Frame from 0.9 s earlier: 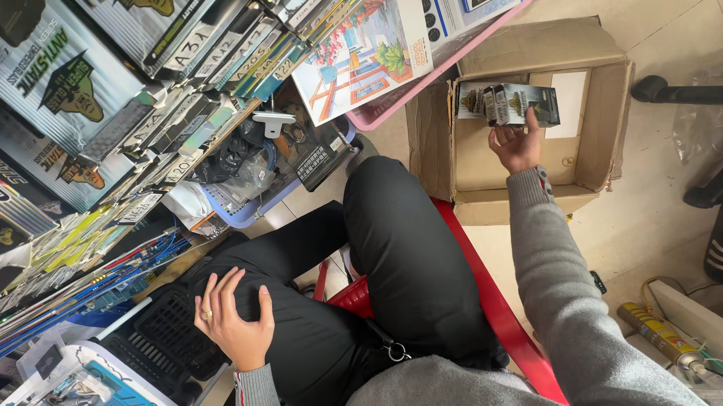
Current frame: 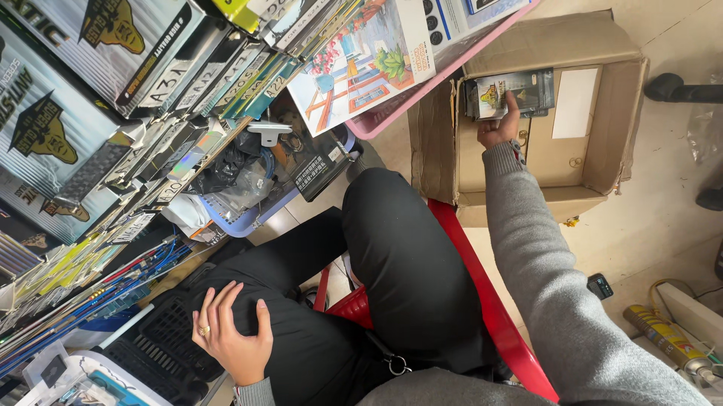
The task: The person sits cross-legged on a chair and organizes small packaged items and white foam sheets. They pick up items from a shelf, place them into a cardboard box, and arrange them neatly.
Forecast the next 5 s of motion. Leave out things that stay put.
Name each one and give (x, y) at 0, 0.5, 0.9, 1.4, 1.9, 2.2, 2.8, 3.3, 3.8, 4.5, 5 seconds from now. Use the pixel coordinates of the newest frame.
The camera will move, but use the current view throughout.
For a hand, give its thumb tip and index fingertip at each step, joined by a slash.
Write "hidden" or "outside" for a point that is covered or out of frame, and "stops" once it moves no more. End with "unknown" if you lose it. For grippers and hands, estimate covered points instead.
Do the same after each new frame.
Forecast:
stack of screen protector packs: (511, 95) (521, 110) (499, 129) (531, 131) (346, 233) (255, 306) (114, 300) (88, 315) (45, 301) (35, 275) (53, 249)
left hand: (258, 300)/(241, 289) (259, 299)/(244, 287) (259, 300)/(243, 287) (267, 306)/(250, 296) (314, 353)/(243, 308) (299, 377)/(222, 346) (208, 354)/(100, 359) (208, 341)/(94, 355) (154, 331)/(41, 326) (143, 298)/(91, 275) (152, 282)/(92, 269)
right hand: (506, 91)/(501, 100) (513, 106)/(527, 119) (476, 141)/(528, 131) (547, 123)/(528, 123) (359, 235)/(345, 225) (275, 293)/(283, 286) (133, 303)/(169, 263) (104, 353)/(149, 301) (25, 318)/(62, 278) (120, 338)/(54, 277) (148, 293)/(84, 237)

